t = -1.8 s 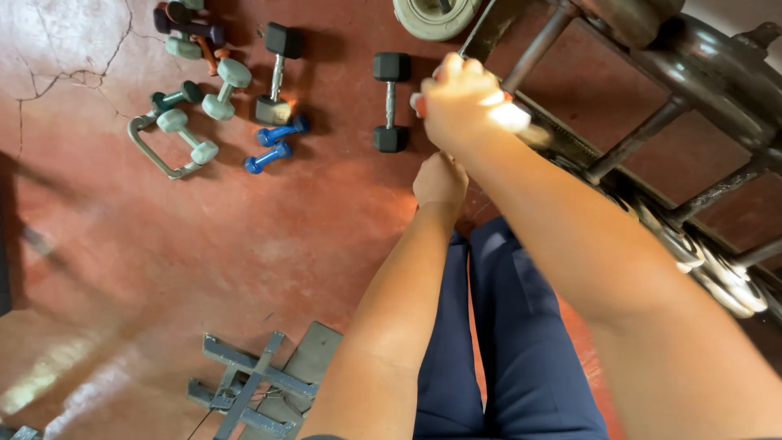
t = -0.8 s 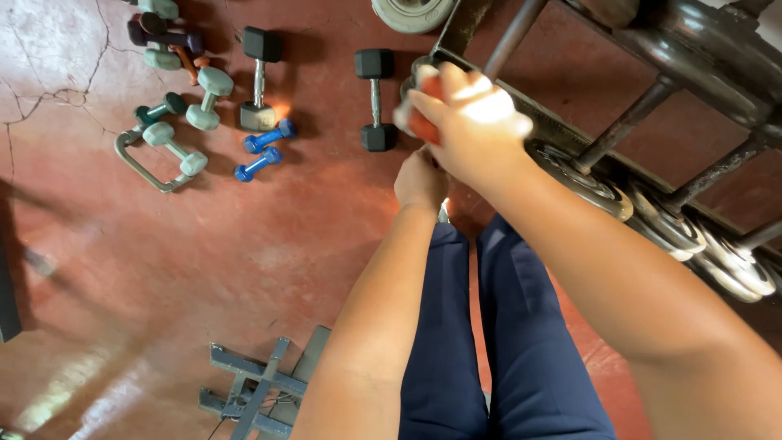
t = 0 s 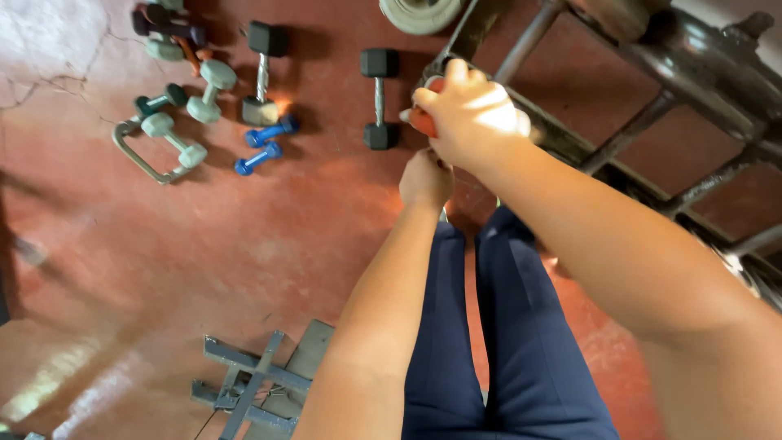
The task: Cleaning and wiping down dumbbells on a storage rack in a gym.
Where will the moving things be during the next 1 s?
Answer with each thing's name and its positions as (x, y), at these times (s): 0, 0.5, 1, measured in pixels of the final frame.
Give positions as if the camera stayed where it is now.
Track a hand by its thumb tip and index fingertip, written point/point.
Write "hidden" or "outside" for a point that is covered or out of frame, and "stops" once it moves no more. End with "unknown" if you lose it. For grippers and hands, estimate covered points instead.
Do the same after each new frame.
left hand: (444, 169)/(445, 171) (445, 173)/(447, 166) (440, 166)/(443, 154)
right hand: (417, 130)/(424, 113) (423, 132)/(421, 96) (450, 153)/(444, 96)

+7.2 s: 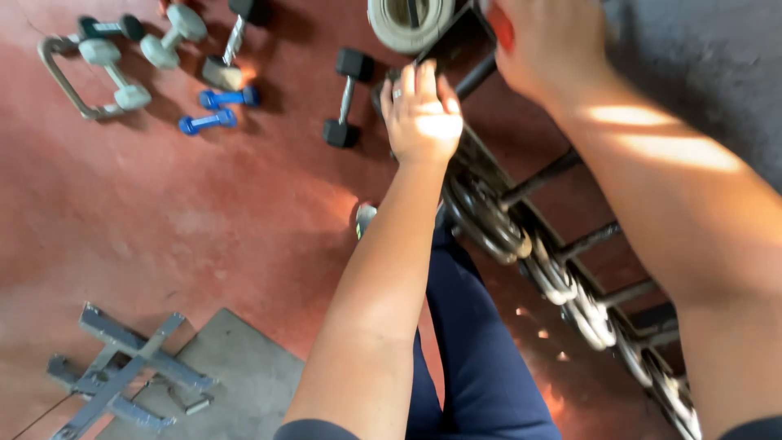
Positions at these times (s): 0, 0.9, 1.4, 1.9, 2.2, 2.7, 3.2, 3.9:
orange and white cleaning cloth: hidden hidden outside outside (552, 59) (439, 62) (495, 112) (400, 125)
left hand: (444, 77)/(431, 57) (440, 75)/(424, 52) (436, 72)/(423, 52) (434, 69)/(423, 54) (419, 68)/(409, 49) (380, 151)/(377, 138) (387, 154)/(384, 142) (374, 189)/(374, 182)

